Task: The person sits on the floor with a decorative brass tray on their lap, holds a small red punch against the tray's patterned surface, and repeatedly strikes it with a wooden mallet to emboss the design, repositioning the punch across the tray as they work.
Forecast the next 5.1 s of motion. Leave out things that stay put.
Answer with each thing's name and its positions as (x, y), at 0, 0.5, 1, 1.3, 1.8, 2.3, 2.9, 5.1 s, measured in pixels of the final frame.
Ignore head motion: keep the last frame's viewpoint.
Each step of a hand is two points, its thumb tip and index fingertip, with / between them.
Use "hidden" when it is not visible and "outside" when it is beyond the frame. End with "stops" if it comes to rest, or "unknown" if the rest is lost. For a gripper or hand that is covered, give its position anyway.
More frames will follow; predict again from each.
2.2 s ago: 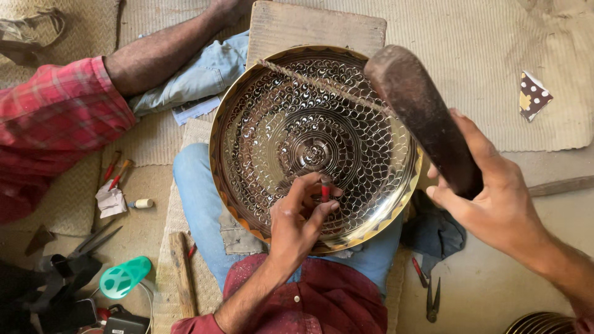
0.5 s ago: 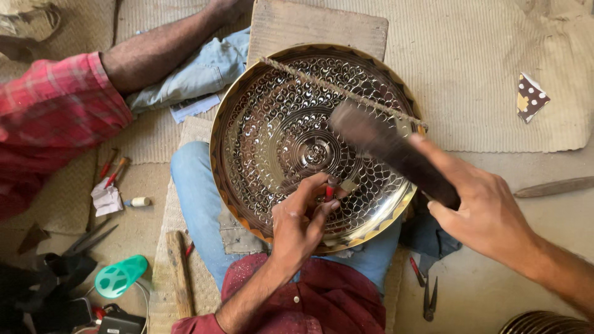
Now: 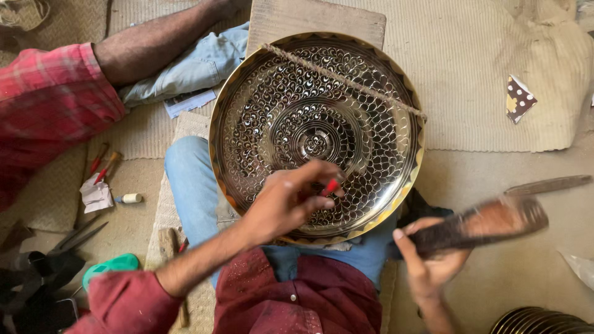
dark wooden mallet stick: (469, 230) (453, 290) (404, 269) (417, 268) (430, 264) (414, 253) (415, 252) (417, 242)
small red punch: (330, 187) (342, 228) (342, 231) (346, 227) (345, 228) (346, 227) (347, 227) hidden
left hand: (330, 199)/(342, 172) (330, 236)/(365, 232) (327, 232)/(369, 235) (332, 238)/(365, 230) (337, 239)/(369, 233) (335, 236)/(371, 231) (332, 233)/(368, 232) unknown
right hand: (403, 233)/(437, 225) (405, 295)/(451, 285) (395, 292)/(416, 276) (397, 287)/(443, 266) (404, 279)/(439, 257) (416, 280)/(439, 250) (425, 277)/(439, 245) (382, 264)/(427, 231)

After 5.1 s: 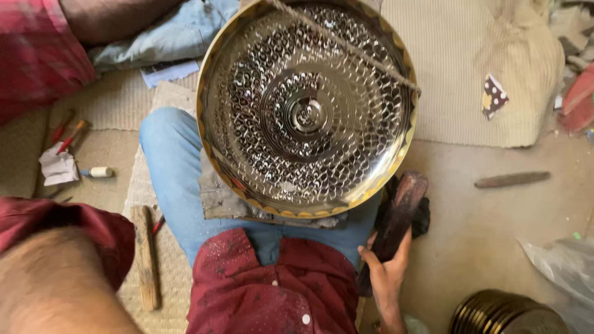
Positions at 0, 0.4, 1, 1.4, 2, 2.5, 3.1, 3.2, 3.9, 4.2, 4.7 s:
dark wooden mallet stick: (394, 227) (391, 224) (421, 256) (413, 256) (437, 248) (482, 255) (431, 226) (408, 223) (442, 222) (415, 222) (406, 212)
right hand: (360, 248)/(404, 217) (355, 247)/(395, 214) (366, 242)/(421, 230) (358, 242)/(386, 225) (386, 259)/(418, 237) (416, 259)/(463, 244) (407, 247)/(434, 219) (409, 247)/(439, 216) (420, 246)/(441, 215) (424, 246)/(447, 211) (409, 241)/(425, 201)

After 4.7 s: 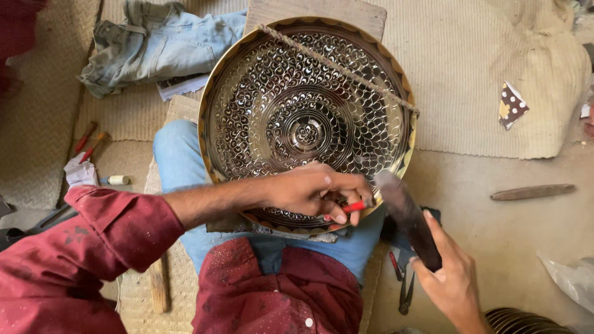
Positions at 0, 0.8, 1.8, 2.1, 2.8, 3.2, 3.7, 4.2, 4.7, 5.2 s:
dark wooden mallet stick: (414, 225) (442, 192) (448, 204) (416, 211) (406, 206) (473, 189) (400, 195) (442, 193) (412, 203) (409, 193)
small red punch: (351, 208) (349, 200) (349, 201) (348, 202) (348, 194) (347, 192) (346, 193) (348, 193) (347, 193) (346, 182)
left hand: (349, 221)/(370, 200) (345, 217)/(366, 186) (345, 219)/(367, 191) (345, 219)/(366, 193) (345, 210)/(360, 181) (343, 209)/(358, 178) (344, 210)/(362, 181) (345, 209)/(362, 182) (344, 209)/(360, 183) (345, 201)/(356, 171)
right hand: (417, 256)/(434, 216) (416, 228)/(437, 185) (423, 237)/(449, 191) (426, 239)/(444, 193) (420, 234)/(435, 191) (421, 218)/(444, 197) (415, 220)/(436, 172) (419, 224)/(445, 173) (426, 227)/(445, 177) (425, 225)/(433, 178)

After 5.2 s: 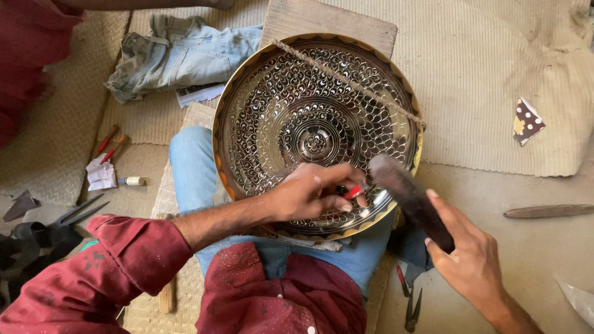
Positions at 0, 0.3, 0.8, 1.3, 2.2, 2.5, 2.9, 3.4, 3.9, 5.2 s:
dark wooden mallet stick: (417, 206) (466, 201) (418, 202) (454, 192) (420, 205) (419, 195) (408, 196) (445, 190) (439, 197) (435, 205)
small red punch: (353, 192) (353, 194) (354, 194) (356, 194) (354, 193) (351, 180) (356, 190) (357, 191) (358, 190) (362, 191)
left hand: (351, 211)/(363, 182) (350, 212)/(362, 182) (350, 211)/(359, 186) (350, 210)/(362, 184) (352, 208)/(365, 182) (353, 202)/(364, 172) (351, 206)/(368, 180) (352, 206)/(372, 178) (352, 206)/(370, 179) (354, 205)/(376, 182)
right hand: (433, 239)/(441, 192) (428, 230)/(462, 194) (427, 234)/(445, 182) (433, 231)/(453, 182) (437, 233)/(446, 183) (435, 228)/(440, 181) (424, 221)/(443, 190) (426, 225)/(444, 179) (433, 233)/(455, 178) (428, 228)/(437, 190)

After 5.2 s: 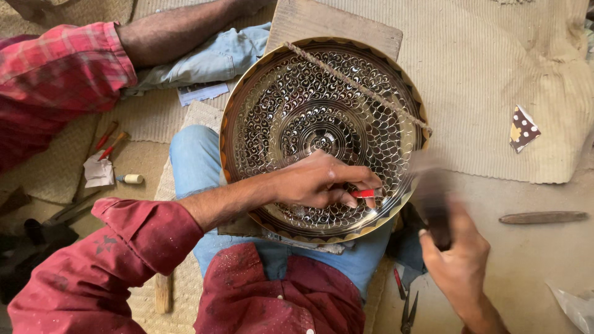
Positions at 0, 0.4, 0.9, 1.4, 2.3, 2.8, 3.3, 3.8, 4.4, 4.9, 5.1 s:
dark wooden mallet stick: (434, 210) (427, 211) (454, 211) (427, 212) (415, 203) (460, 208) (427, 213) (465, 212) (443, 216) (416, 222) (448, 224)
small red punch: (364, 194) (364, 194) (366, 194) (366, 192) (369, 191) (370, 190) (369, 191) (371, 190) (337, 106) (344, 105) (359, 136)
left hand: (356, 208)/(378, 185) (357, 210)/(382, 186) (358, 208)/(383, 186) (360, 205)/(385, 181) (361, 207)/(386, 183) (363, 206)/(388, 183) (363, 206)/(388, 184) (364, 204)/(389, 183) (346, 127)/(352, 105) (347, 124)/(351, 93) (357, 151)/(373, 120)
right hand: (427, 232)/(438, 194) (432, 235)/(446, 196) (432, 239)/(462, 193) (441, 234)/(462, 193) (420, 229)/(450, 191) (426, 234)/(460, 195) (436, 235)/(459, 195) (435, 237)/(471, 196) (408, 238)/(458, 208) (377, 238)/(401, 227) (392, 239)/(420, 233)

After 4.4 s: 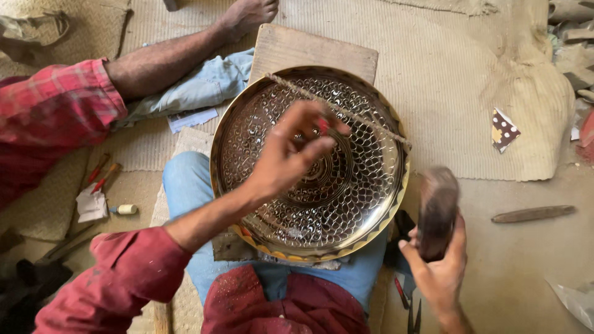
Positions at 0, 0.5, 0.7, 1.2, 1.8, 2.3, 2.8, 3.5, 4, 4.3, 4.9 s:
dark wooden mallet stick: (435, 221) (411, 228) (442, 228) (460, 225) (408, 157) (405, 141) (422, 167) (399, 143) (417, 164) (402, 158) (397, 162)
small red punch: (322, 124) (329, 122) (346, 150) (333, 157) (333, 167) (333, 164) (331, 171) (335, 165) (333, 170) (332, 165) (337, 171)
left hand: (333, 144)/(337, 122) (334, 141)/(335, 111) (346, 165)/(358, 135) (341, 175)/(335, 145) (339, 175)/(335, 150) (337, 176)/(332, 154) (337, 178)/(334, 152) (339, 177)/(338, 152) (338, 176)/(334, 156) (337, 178)/(335, 155) (338, 183)/(339, 161)
right hand: (404, 245)/(449, 212) (374, 248)/(397, 234) (389, 248)/(416, 239) (403, 247)/(434, 238) (414, 190)/(433, 134) (423, 171)/(415, 122) (434, 175)/(404, 126) (426, 174)/(411, 113) (426, 169)/(401, 123) (430, 169)/(400, 125) (422, 192)/(405, 135)

